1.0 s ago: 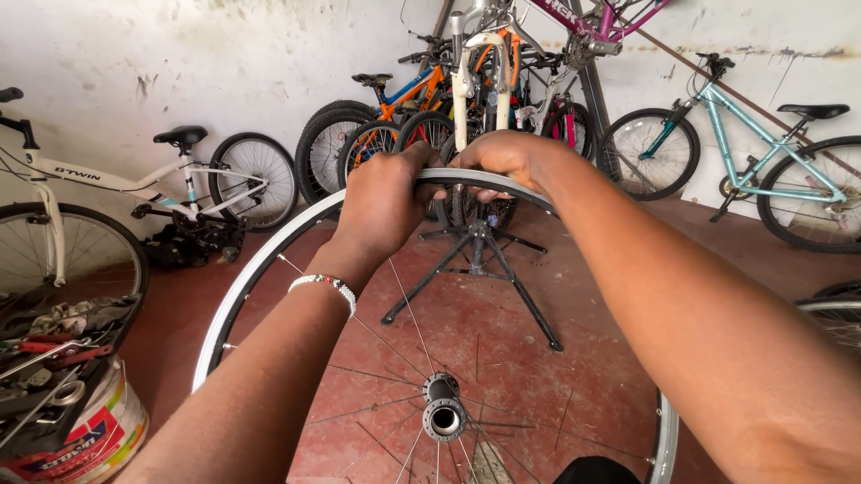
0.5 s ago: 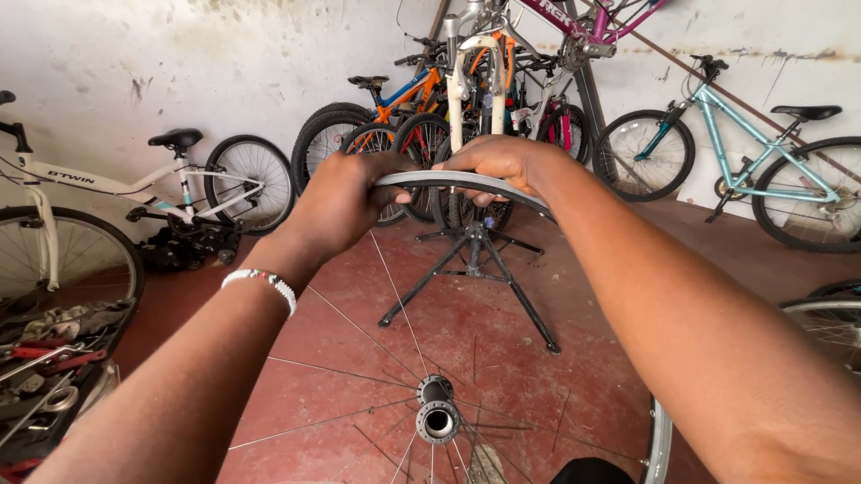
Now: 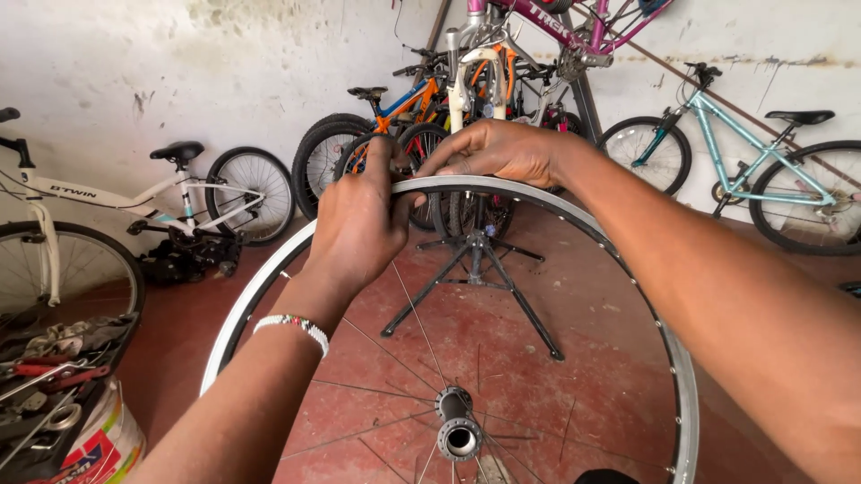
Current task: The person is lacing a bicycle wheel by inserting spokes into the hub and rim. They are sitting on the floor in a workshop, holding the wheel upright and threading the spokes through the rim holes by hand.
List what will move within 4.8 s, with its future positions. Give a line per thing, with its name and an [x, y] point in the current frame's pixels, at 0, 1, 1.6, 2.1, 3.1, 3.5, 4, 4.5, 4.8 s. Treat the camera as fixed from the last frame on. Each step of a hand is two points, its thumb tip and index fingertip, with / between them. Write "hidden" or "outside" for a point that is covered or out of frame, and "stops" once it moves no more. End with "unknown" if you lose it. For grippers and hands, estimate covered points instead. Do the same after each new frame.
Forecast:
partly laced silver bicycle wheel: [453, 414] [452, 414] [450, 413] [446, 409] [454, 349] [453, 370] [459, 400] [461, 413] [464, 408]
left hand: [412, 198]/[397, 164] [419, 197]/[405, 175] [399, 203]/[394, 190] [374, 206]/[363, 194] [386, 203]/[383, 202] [437, 221]/[410, 191] [438, 204]/[405, 189] stops
right hand: [439, 179]/[421, 172] [523, 173]/[493, 173] [542, 188]/[528, 194] [543, 189]/[548, 200] [488, 166]/[489, 186] [461, 173]/[456, 176] [452, 179]/[428, 177] [471, 122]/[466, 129] [464, 155]/[460, 143]

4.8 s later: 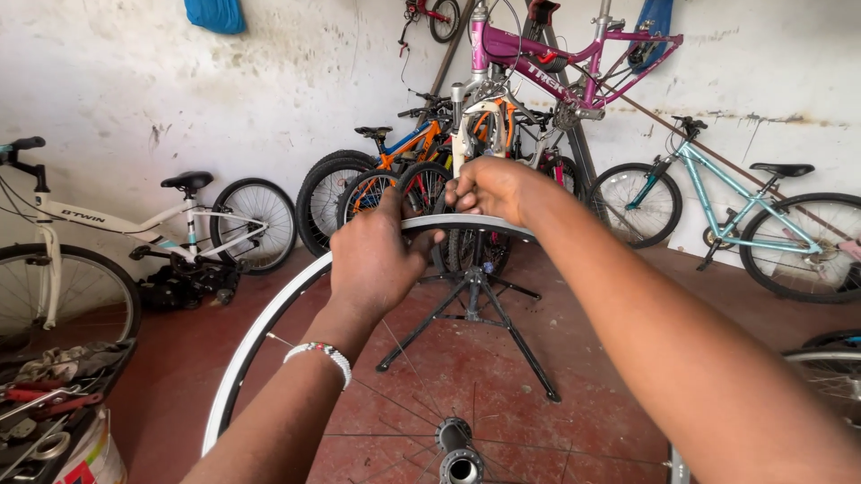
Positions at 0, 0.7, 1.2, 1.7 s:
left hand: [436, 239]/[409, 223] outside [440, 429]/[493, 417] [381, 243]/[343, 230]
right hand: [462, 192]/[459, 181] [419, 213]/[436, 233] [420, 218]/[439, 233] [429, 217]/[442, 229]

